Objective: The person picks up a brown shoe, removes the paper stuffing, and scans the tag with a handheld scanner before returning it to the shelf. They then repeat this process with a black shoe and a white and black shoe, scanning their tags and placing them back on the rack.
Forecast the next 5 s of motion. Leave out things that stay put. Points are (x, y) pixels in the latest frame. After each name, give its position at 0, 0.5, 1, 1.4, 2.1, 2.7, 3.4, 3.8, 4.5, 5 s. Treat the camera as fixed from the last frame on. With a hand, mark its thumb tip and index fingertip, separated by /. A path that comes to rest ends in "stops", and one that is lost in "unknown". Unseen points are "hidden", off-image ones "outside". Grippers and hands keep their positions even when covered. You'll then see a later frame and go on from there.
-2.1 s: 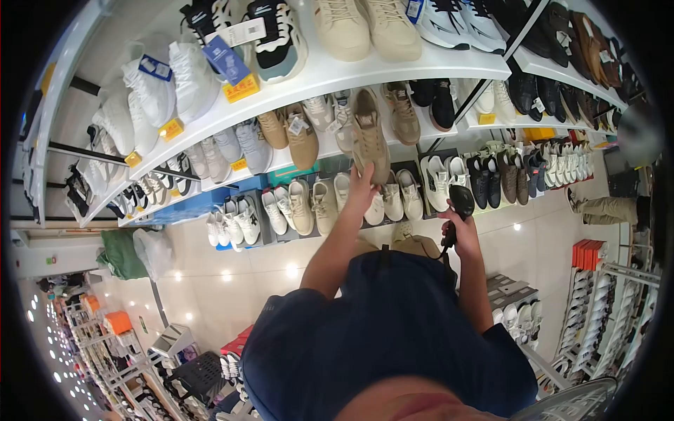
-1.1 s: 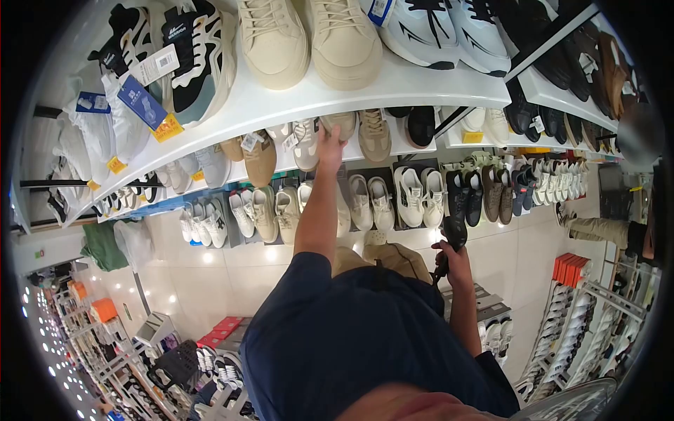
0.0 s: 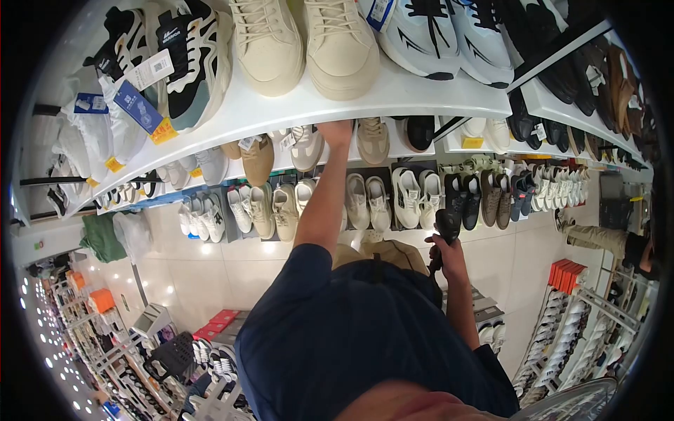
black handheld barcode scanner: (447, 226) (450, 222) (455, 223) (451, 224) (445, 220) (341, 359) (337, 306) (323, 321) (299, 300) (279, 319)
brown sneaker with white tag: (373, 140) (373, 140) (374, 128) (378, 171) (355, 256) (269, 304) (243, 297) (238, 299) (250, 289) (250, 291)
left hand: (348, 111)/(336, 102) (373, 149)/(376, 154) (374, 133)/(376, 139) (363, 208)/(370, 204) (296, 275)/(323, 280) (214, 264)/(235, 256) (185, 289)/(189, 272) (190, 287)/(191, 270) (222, 279)/(218, 272) (239, 291)/(240, 294)
right hand: (434, 239)/(434, 229) (439, 230)/(435, 233) (443, 232)/(440, 232) (438, 233)/(436, 225) (422, 238)/(428, 201) (300, 362)/(316, 319) (311, 310)/(322, 293) (287, 318)/(307, 307) (265, 300)/(291, 289) (255, 312)/(277, 304)

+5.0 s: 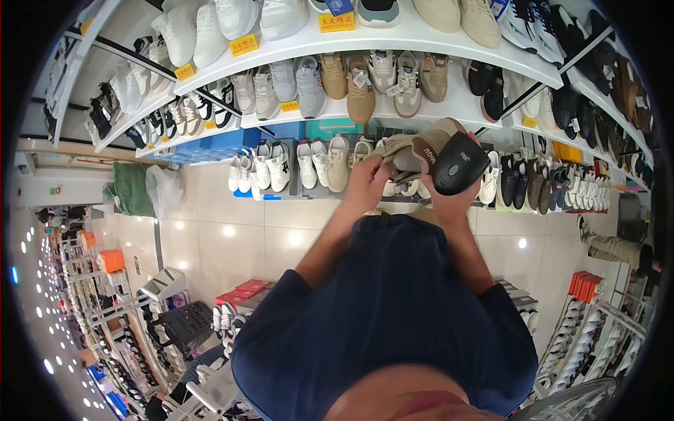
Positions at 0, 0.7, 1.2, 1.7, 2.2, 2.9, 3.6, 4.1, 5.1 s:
black handheld barcode scanner: (459, 164) (459, 162) (474, 142) (462, 137) (460, 139) (487, 145) (490, 146) (471, 146) (486, 148)
brown sneaker with white tag: (416, 153) (409, 150) (399, 152) (381, 147) (377, 150) (405, 158) (412, 156) (400, 152) (415, 159)
left hand: (387, 166)/(381, 175) (377, 165)/(374, 172) (341, 155)/(345, 144) (317, 147)/(335, 144) (312, 149)/(332, 147) (359, 197)/(353, 150) (370, 195)/(363, 150) (353, 165)/(365, 157) (371, 202)/(363, 158)
right hand: (421, 171)/(471, 138) (420, 161)/(460, 137) (454, 138)/(457, 142) (436, 151)/(442, 143) (439, 146)/(441, 145) (464, 151)/(470, 130) (467, 153)/(477, 135) (458, 151)/(457, 142) (464, 150)/(472, 140)

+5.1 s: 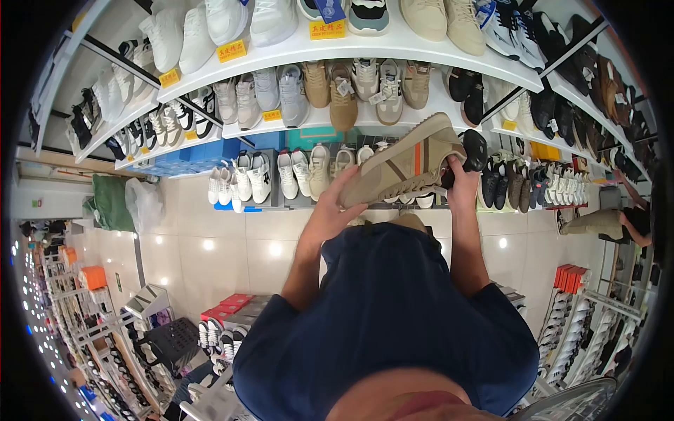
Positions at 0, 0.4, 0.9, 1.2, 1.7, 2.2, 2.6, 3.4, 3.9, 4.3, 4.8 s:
black handheld barcode scanner: (473, 152) (479, 153) (494, 170) (506, 181) (510, 183) (509, 178) (497, 164) (354, 243) (257, 265) (179, 255) (145, 253)
brown sneaker with white tag: (405, 164) (423, 179) (447, 144) (452, 113) (446, 101) (441, 100) (441, 100) (441, 100) (441, 100) (441, 100) hidden
left hand: (363, 209)/(354, 165) (397, 212)/(391, 191) (442, 165)/(442, 168) (452, 129)/(450, 131) (449, 105)/(445, 109) (443, 134)/(443, 142) (427, 199)/(421, 198) (317, 272)/(319, 271) (244, 305)/(248, 303) (181, 290)/(186, 289) (156, 270)/(161, 269)
right hand: (452, 154)/(459, 145) (464, 160)/(466, 158) (484, 174)/(483, 178) (499, 186)/(499, 189) (504, 190)/(504, 191) (504, 185)/(505, 185) (494, 175)/(495, 172) (362, 263)/(360, 245) (268, 280)/(263, 263) (187, 263)/(184, 252) (149, 261)/(149, 251)

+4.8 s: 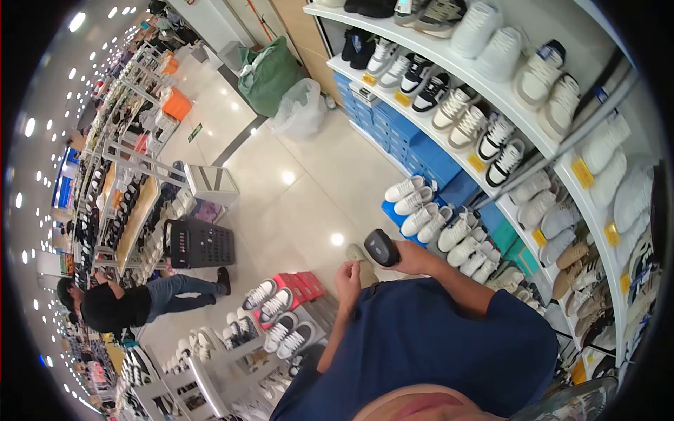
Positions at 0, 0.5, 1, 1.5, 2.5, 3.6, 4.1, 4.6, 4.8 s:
black handheld barcode scanner: (381, 248) (309, 146) (315, 65) (356, 40) (357, 31) (346, 40) (351, 42) (343, 45) (339, 47)
black sneaker with white tag: (380, 7) (380, 7) (380, 7) (380, 7) (347, 29) (342, 49) (340, 52) (342, 54) (340, 46)
left hand: (354, 262)/(358, 264) (266, 161)/(271, 164) (284, 104)/(287, 107) (343, 8)/(350, 12) (301, 25)/(320, 33) (330, 28)/(328, 38) (326, 34)/(331, 39) (330, 36)/(330, 43) (318, 24)/(319, 32)
right hand: (383, 267)/(386, 250) (301, 164)/(309, 152) (304, 74)/(310, 71) (339, 44)/(346, 44) (349, 28)/(366, 29) (325, 39)/(357, 32) (327, 43)/(364, 36) (323, 48)/(353, 35) (325, 48)/(349, 34)

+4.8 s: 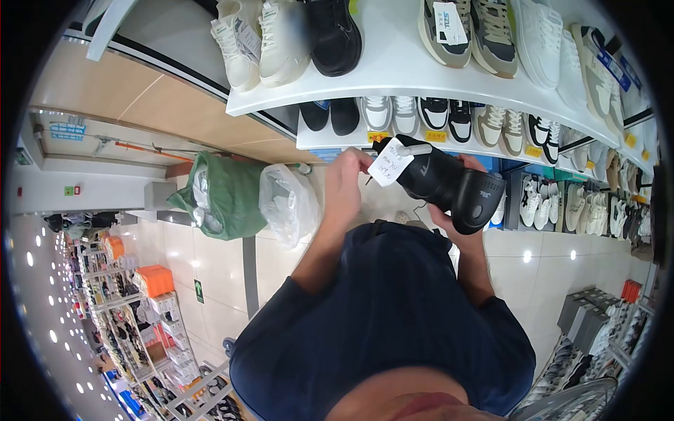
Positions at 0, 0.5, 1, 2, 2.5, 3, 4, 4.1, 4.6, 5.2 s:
black handheld barcode scanner: (477, 201) (481, 200) (517, 172) (494, 151) (523, 153) (530, 149) (522, 149) (521, 146) (520, 141) (493, 129)
black sneaker with white tag: (427, 171) (433, 164) (428, 168) (381, 159) (432, 167) (440, 170) (432, 162) (430, 161) (432, 152) (403, 82)
left hand: (360, 154)/(366, 165) (399, 176)/(402, 188) (354, 154)/(373, 155) (308, 152)/(327, 146) (365, 169)/(390, 168) (380, 180)/(384, 158) (358, 173)/(377, 164) (359, 174)/(381, 168) (358, 170)/(365, 158) (371, 156)/(358, 125)
right hand: (429, 201)/(463, 159) (431, 194)/(468, 158) (491, 184)/(494, 152) (465, 175)/(470, 134) (511, 177)/(505, 130) (519, 164)/(503, 140) (511, 171)/(499, 125) (507, 168)/(499, 121) (510, 147)/(494, 122) (482, 131)/(475, 112)

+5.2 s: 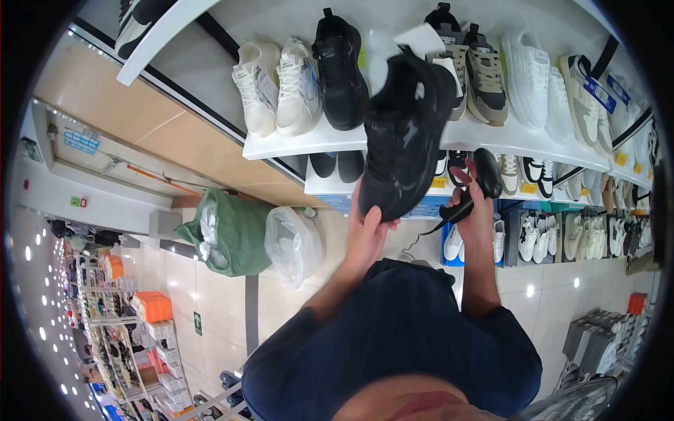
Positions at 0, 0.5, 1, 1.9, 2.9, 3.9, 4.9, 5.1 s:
black handheld barcode scanner: (484, 177) (476, 194) (473, 191) (470, 187) (476, 202) (489, 238) (452, 236) (436, 218)
black sneaker with white tag: (405, 137) (398, 94) (395, 79) (395, 75) (396, 80) stops
black sneaker: (340, 73) (340, 73) (340, 73) (340, 73) (343, 64) (340, 66) (362, 219) (365, 245)
left hand: (377, 207)/(366, 177) (408, 147)/(376, 132) (401, 131)/(370, 112) (417, 127)/(403, 99) (368, 88)/(317, 72) (357, 81)/(309, 64) (331, 266)/(340, 219) (325, 280)/(350, 237)
right hand: (474, 180)/(469, 161) (463, 200)/(460, 185) (460, 198)/(457, 183) (457, 194)/(454, 180) (463, 206)/(461, 194) (477, 242)/(476, 227) (432, 241)/(439, 222) (412, 233)/(428, 198)

